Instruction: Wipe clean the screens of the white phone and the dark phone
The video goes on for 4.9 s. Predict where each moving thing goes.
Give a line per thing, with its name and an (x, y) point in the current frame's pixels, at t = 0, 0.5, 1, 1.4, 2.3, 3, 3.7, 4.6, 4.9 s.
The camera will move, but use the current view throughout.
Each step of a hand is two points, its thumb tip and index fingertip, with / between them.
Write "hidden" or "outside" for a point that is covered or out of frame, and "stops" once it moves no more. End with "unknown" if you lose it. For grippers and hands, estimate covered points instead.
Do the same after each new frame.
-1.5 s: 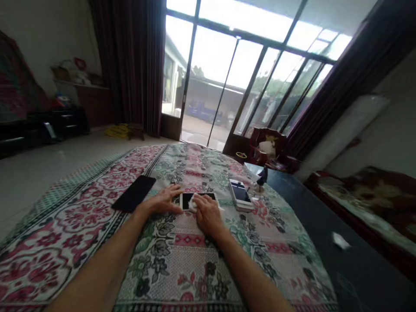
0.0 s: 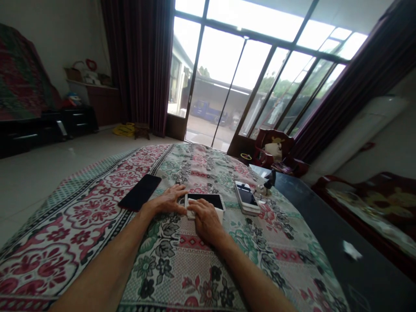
white cleaning cloth: (204, 213) (221, 208) (204, 205) (211, 200) (220, 205) (209, 208) (214, 205) (208, 211) (220, 212)
right hand: (196, 214)/(185, 210) (226, 213)/(215, 206) (193, 205)/(187, 202) (215, 199)/(209, 196) (212, 203)/(204, 200) (198, 210)/(191, 208) (203, 204)/(196, 201) (196, 215)/(186, 211) (212, 212)/(202, 207)

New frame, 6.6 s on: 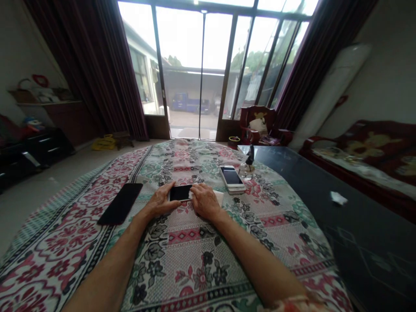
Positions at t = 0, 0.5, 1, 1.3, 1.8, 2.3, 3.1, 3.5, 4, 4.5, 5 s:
white cleaning cloth: (209, 196) (195, 197) (209, 194) (210, 194) (214, 200) (215, 205) (208, 204) (194, 201) (203, 199) (209, 197) (189, 199)
left hand: (180, 201)/(177, 182) (175, 201)/(174, 182) (174, 202)/(174, 181) (174, 201)/(174, 182) (174, 202)/(174, 182) (175, 202)/(175, 183) (175, 203)/(175, 184) (171, 203)/(175, 185) (173, 203)/(173, 184) (171, 203)/(172, 182) (167, 204)/(172, 183)
right hand: (194, 195)/(189, 192) (175, 198)/(171, 196) (197, 191)/(192, 188) (199, 189)/(194, 187) (200, 195)/(197, 193) (202, 203)/(198, 197) (190, 203)/(186, 196) (175, 203)/(171, 200) (186, 195)/(183, 192) (193, 193)/(190, 189) (174, 205)/(167, 200)

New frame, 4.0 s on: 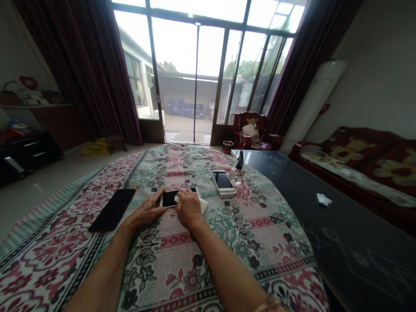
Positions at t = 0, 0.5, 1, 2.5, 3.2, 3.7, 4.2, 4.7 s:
white cleaning cloth: (195, 204) (201, 202) (181, 204) (181, 204) (185, 196) (183, 208) (199, 195) (190, 200)
right hand: (179, 200)/(176, 197) (186, 198)/(183, 193) (167, 210)/(159, 205) (176, 209)/(164, 206) (171, 200)/(162, 198) (175, 213)/(166, 211) (191, 195)/(184, 195) (185, 207)/(175, 205)

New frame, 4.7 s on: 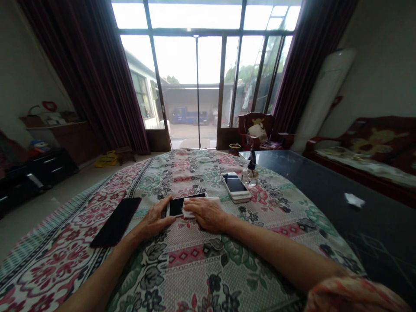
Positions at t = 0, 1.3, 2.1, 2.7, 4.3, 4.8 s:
white cleaning cloth: (200, 207) (203, 198) (183, 207) (201, 203) (216, 207) (203, 196)
right hand: (195, 216)/(184, 213) (196, 202)/(190, 200) (177, 217)/(168, 213) (203, 207)/(194, 205) (209, 213)/(204, 212) (209, 198)/(205, 200)

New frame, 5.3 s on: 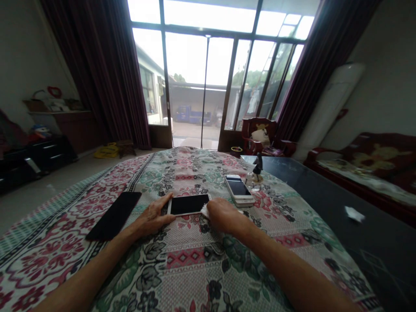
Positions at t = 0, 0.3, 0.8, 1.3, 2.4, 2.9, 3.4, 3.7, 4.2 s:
white phone: (190, 205) (190, 204) (189, 204) (190, 204) (189, 202) (184, 197) stops
white cleaning cloth: (206, 211) (208, 193) (207, 202) (203, 206) (222, 231) (213, 240) (209, 243) (209, 243) (213, 247)
left hand: (173, 215)/(174, 193) (174, 215)/(175, 193) (173, 215)/(175, 193) (175, 215)/(175, 193) (174, 214)/(171, 191) (177, 202)/(166, 188) (179, 205)/(169, 185) (180, 205)/(172, 182) (182, 204)/(170, 181)
right hand: (213, 213)/(211, 215) (213, 193)/(210, 196) (213, 206)/(211, 210) (184, 212)/(182, 210) (214, 202)/(218, 212) (198, 203)/(197, 213) (190, 199)/(188, 205) (189, 202)/(187, 209) (187, 203)/(186, 213)

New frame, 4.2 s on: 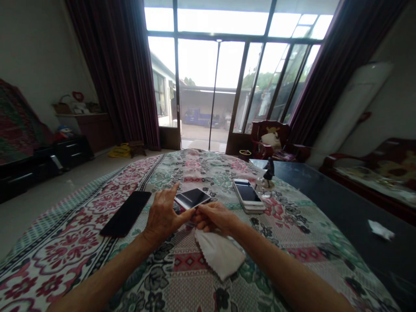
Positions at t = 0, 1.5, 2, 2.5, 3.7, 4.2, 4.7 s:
white phone: (191, 198) (186, 213) (181, 220) (174, 209) (183, 209) (179, 210) (177, 205)
white cleaning cloth: (220, 253) (220, 250) (219, 250) (221, 252) (202, 223) (204, 225) (197, 225)
left hand: (191, 207)/(179, 183) (179, 224)/(195, 198) (179, 235)/(189, 209) (175, 223)/(181, 204) (183, 221)/(190, 203) (185, 221)/(190, 202) (182, 215)/(185, 199)
right hand: (195, 206)/(194, 216) (201, 214)/(202, 218) (201, 214)/(198, 217) (206, 236)/(198, 237) (202, 196)/(200, 202) (201, 197)/(201, 206) (196, 202)/(195, 208)

